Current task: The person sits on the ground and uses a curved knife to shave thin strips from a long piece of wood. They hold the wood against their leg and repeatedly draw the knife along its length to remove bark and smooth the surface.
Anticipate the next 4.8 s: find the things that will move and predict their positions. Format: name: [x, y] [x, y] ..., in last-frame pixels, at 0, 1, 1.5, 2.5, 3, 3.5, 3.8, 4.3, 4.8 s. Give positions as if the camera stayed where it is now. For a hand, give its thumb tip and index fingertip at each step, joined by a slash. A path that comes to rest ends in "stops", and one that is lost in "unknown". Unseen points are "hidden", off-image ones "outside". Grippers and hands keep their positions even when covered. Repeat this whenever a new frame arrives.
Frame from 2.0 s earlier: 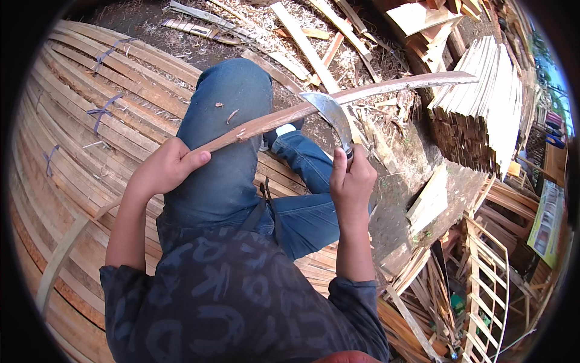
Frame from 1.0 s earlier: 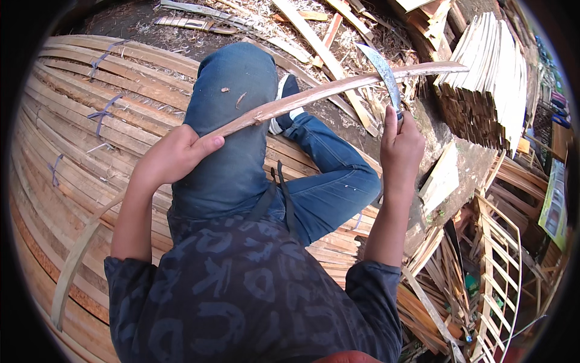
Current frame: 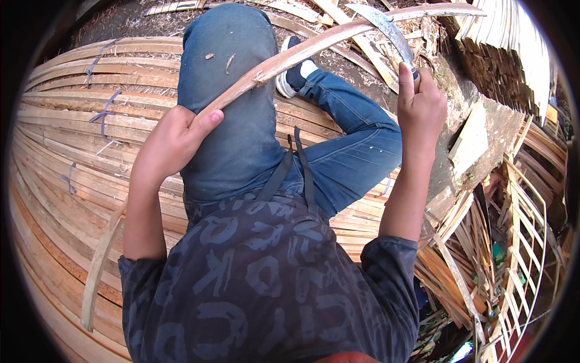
long wooden strip: [283, 61] [284, 64] [285, 63] [290, 67] [302, 65] [301, 71] [296, 73] [295, 68] [298, 68]
curved knife: [401, 45] [423, 41] [414, 41] [350, 69] [431, 57] [496, 80] [475, 116] [434, 64] [422, 59]
right hand: [400, 66]/[413, 85] [413, 58]/[429, 80] [401, 63]/[416, 80] [346, 97]/[366, 97] [419, 82]/[430, 91] [486, 97]/[485, 108] [459, 117]/[451, 127] [432, 88]/[441, 101] [417, 83]/[429, 95]

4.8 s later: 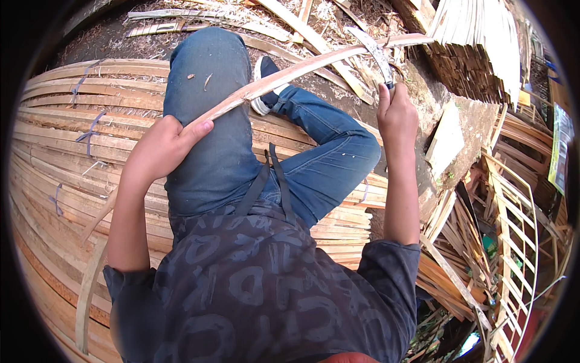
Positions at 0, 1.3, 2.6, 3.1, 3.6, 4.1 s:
long wooden strip: [268, 83] [263, 86] [277, 106] [264, 112] [252, 101] [224, 87]
curved knife: [382, 64] [405, 65] [343, 134] [317, 121] [369, 117] [440, 144]
left hand: [208, 124]/[169, 152] [202, 123]/[165, 149] [214, 131]/[174, 147] [205, 135]/[165, 149] [196, 129]/[158, 144] [181, 115]/[152, 142]
right hand: [380, 86]/[392, 96] [400, 88]/[408, 101] [329, 157]/[325, 151] [312, 154]/[326, 141] [356, 146]/[365, 141] [423, 161]/[417, 161]

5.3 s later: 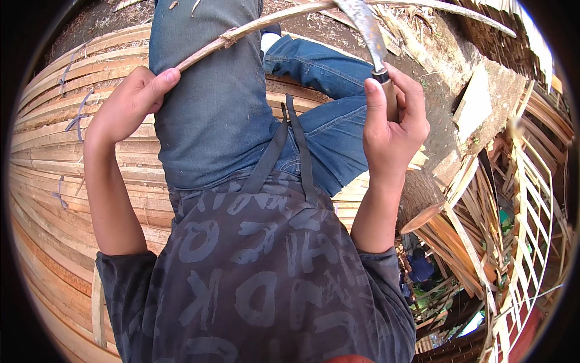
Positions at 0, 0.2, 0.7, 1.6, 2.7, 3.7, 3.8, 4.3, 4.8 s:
long wooden strip: [254, 25] [253, 30] [250, 31] [248, 20] [263, 17] [238, 36] [236, 36] [255, 19] [276, 20]
curved knife: [374, 41] [419, 44] [447, 47] [374, 42] [410, 37] [315, 62] [316, 62] [452, 74] [343, 49]
left hand: [175, 75]/[143, 107] [175, 75]/[143, 103] [171, 78]/[147, 97] [172, 59]/[148, 111] [186, 64]/[152, 115] [199, 69]/[157, 116] [197, 71]/[158, 117] [188, 69]/[153, 119] [198, 61]/[161, 106]
right hand: [367, 80]/[386, 69] [405, 82]/[418, 77] [430, 85]/[442, 77] [360, 88]/[379, 70] [376, 78]/[393, 65] [315, 99]/[333, 82] [319, 97]/[337, 81] [433, 98]/[435, 96] [337, 88]/[352, 75]

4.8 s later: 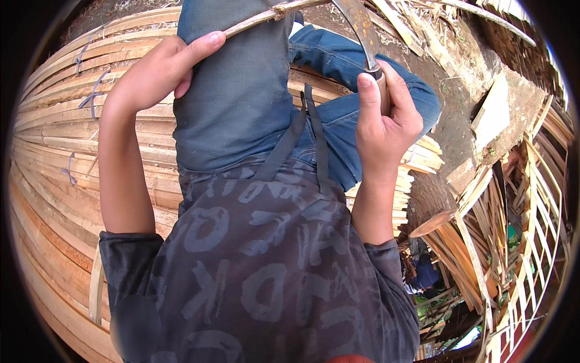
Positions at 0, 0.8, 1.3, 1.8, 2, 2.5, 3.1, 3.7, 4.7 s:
long wooden strip: [299, 5] [307, 2] outside [306, 6] [289, 11] [295, 10] [299, 6] [268, 9] [283, 7]
curved knife: [366, 38] [369, 29] [466, 51] [372, 49] [352, 51] [366, 49] [387, 45] [486, 103] [388, 43]
left hand: [218, 40]/[177, 84] [219, 37]/[177, 86] [218, 36]/[176, 84] [230, 47]/[177, 91] [234, 53]/[174, 91] [233, 55]/[175, 90] [235, 51]/[186, 90] [219, 48]/[169, 91] [220, 52]/[167, 91]
right hand: [359, 77]/[374, 65] [367, 64]/[387, 51] [456, 82]/[456, 83] [362, 100]/[387, 83] [352, 104]/[372, 88] [370, 95]/[387, 82] [390, 91]/[407, 78] [467, 132]/[474, 133] [387, 83]/[406, 74]

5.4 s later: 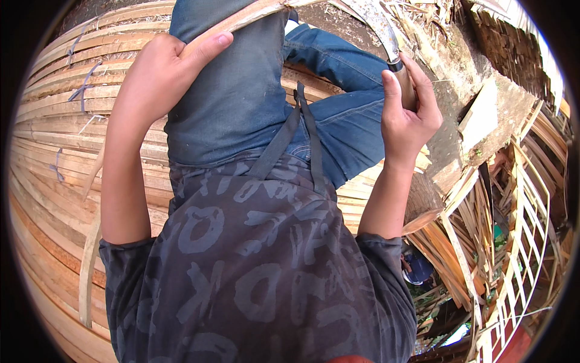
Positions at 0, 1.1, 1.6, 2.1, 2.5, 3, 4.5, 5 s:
long wooden strip: hidden [301, 2] [270, 4] [294, 4] outside [299, 5] outside outside
curved knife: [386, 34] [434, 37] [376, 30] [438, 46] [378, 35] [456, 36] [443, 2] [337, 14]
right hand: [405, 72]/[420, 66] [424, 71]/[434, 66] [373, 61]/[391, 51] [421, 77]/[430, 73] [372, 75]/[390, 63] [443, 68]/[454, 65] [424, 29]/[434, 33] [344, 49]/[364, 51]

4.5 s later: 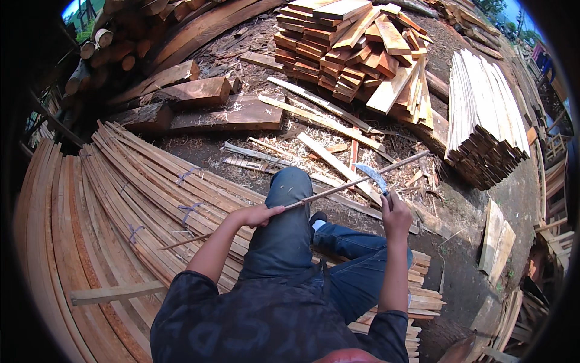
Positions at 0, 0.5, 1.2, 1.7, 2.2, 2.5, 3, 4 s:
long wooden strip: [317, 196] [312, 201] [307, 205] [311, 201] [315, 199] [319, 196] [320, 198] [306, 201]
curved knife: [380, 181] [334, 209] [350, 204] [328, 223] [356, 197] [374, 188] [359, 197] [386, 213]
left hand: [286, 207]/[262, 221] [280, 209]/[257, 223] [276, 211]/[253, 227] [275, 209]/[254, 227] [279, 211]/[259, 229] [282, 212]/[262, 230] [287, 210]/[265, 229] [274, 214]/[254, 222]
right hand: [375, 202]/[382, 200] [338, 224]/[349, 224] [349, 220]/[358, 221] [330, 238]/[335, 237] [360, 209]/[369, 216] [379, 199]/[387, 207] [362, 211]/[368, 219] [377, 225]/[369, 235]

